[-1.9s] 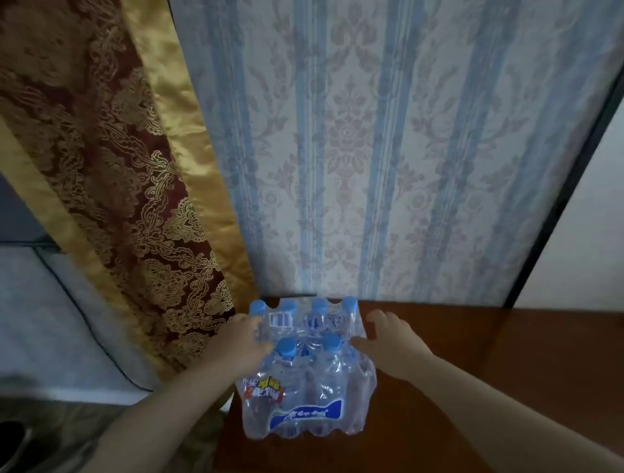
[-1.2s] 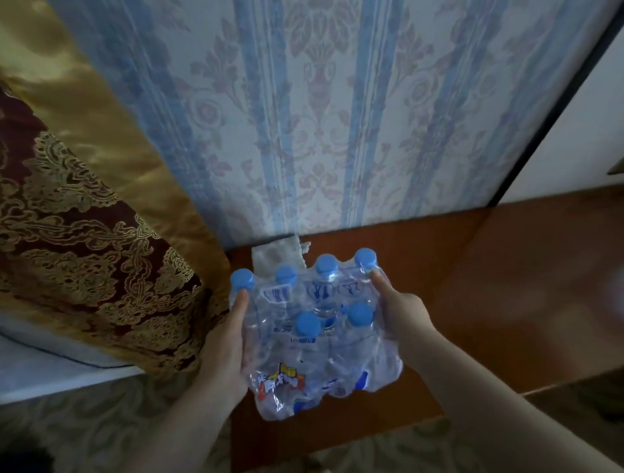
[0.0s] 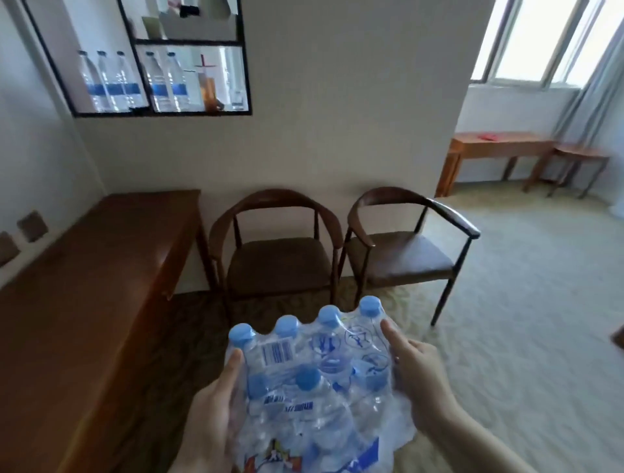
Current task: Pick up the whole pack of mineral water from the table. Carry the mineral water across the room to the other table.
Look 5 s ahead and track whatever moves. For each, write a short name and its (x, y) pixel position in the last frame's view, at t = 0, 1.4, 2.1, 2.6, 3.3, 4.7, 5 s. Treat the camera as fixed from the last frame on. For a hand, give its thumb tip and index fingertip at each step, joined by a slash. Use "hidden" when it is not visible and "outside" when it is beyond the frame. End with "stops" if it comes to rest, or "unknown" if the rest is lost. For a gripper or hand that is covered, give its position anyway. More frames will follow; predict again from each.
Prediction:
shrink-wrapped pack of water bottles: (314, 395) (579, 241) outside outside (612, 179) (504, 135) (479, 135)
left hand: (240, 346)/(273, 359) (562, 191)/(566, 211) (618, 178)/(620, 192) outside (597, 153)/(597, 164) (494, 122)/(497, 128) (470, 121)/(471, 130)
right hand: (381, 319)/(381, 366) outside outside outside outside (511, 122)/(518, 123) (486, 120)/(484, 128)

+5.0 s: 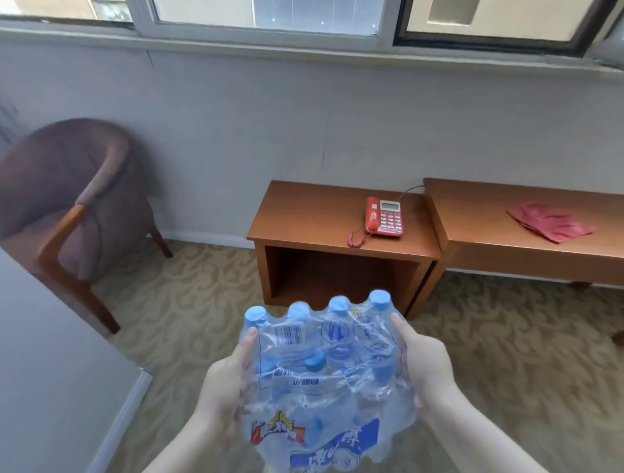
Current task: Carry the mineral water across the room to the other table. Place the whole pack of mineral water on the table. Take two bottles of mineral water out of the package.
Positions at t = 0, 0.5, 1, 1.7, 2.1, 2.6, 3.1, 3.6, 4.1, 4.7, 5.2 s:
shrink-wrapped pack of water bottles: (326, 385) (313, 267) (318, 215) (301, 182) (304, 191) (303, 195) (304, 190) (305, 192) (304, 188) (303, 190) (302, 194)
left hand: (256, 327)/(280, 353) (270, 208)/(284, 235) (279, 176)/(282, 194) (280, 147)/(278, 167) (283, 158)/(281, 176) (282, 163)/(280, 179) (286, 171)/(275, 173) (282, 165)/(286, 175) (291, 168)/(295, 167) (299, 167)/(299, 172) (299, 177)/(298, 174)
right hand: (388, 315)/(376, 346) (354, 216)/(347, 237) (348, 172)/(342, 179) (329, 157)/(324, 166) (331, 166)/(328, 181) (328, 174)/(334, 182) (305, 166)/(304, 171) (293, 172)/(294, 171) (294, 170)/(295, 174) (305, 169)/(310, 170) (305, 177)/(309, 173)

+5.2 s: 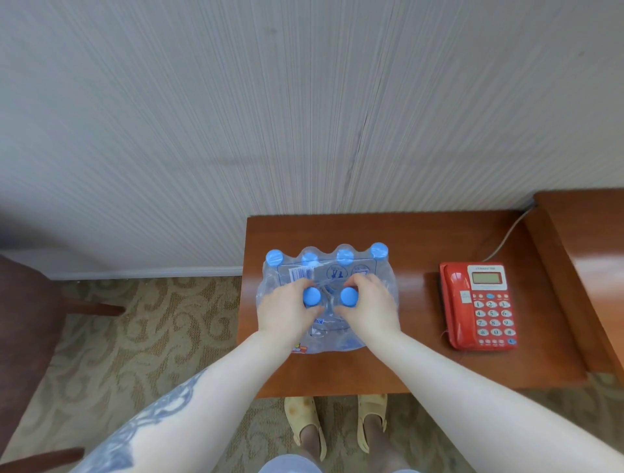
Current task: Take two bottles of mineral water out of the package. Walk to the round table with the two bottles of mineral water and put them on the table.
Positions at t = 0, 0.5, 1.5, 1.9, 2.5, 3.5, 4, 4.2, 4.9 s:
water bottle with blue cap: (312, 310) (312, 290) (327, 272) (410, 280) outside hidden hidden hidden hidden
water bottle with blue cap: (346, 309) (352, 291) (400, 279) (509, 305) hidden hidden hidden hidden hidden
left hand: (321, 300)/(314, 279) (324, 279)/(305, 263) (366, 212)/(307, 222) (496, 238)/(414, 232) unknown
right hand: (337, 305)/(345, 292) (339, 277)/(359, 267) (383, 214)/(446, 225) (518, 234)/(593, 266) unknown

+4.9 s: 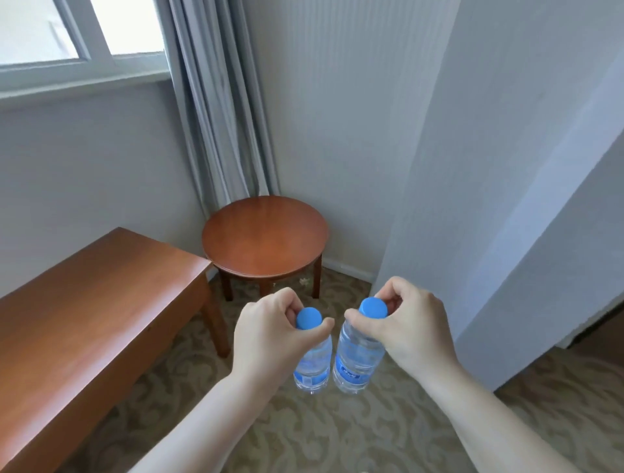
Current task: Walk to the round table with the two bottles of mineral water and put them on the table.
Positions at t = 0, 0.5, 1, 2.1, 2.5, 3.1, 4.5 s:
water bottle with blue cap: (312, 353) (287, 223) (236, 196) (227, 178) (225, 183) stops
water bottle with blue cap: (360, 348) (311, 212) (259, 180) (241, 169) (237, 179) stops
left hand: (332, 320)/(293, 326) (290, 204)/(269, 216) (243, 180)/(226, 186) (229, 170)/(219, 173) (226, 177)/(217, 177) (230, 181)/(218, 179) (227, 184)/(218, 181)
right hand: (344, 314)/(380, 312) (296, 203)/(314, 196) (251, 169)/(265, 167) (235, 167)/(242, 162) (232, 177)/(239, 172) stops

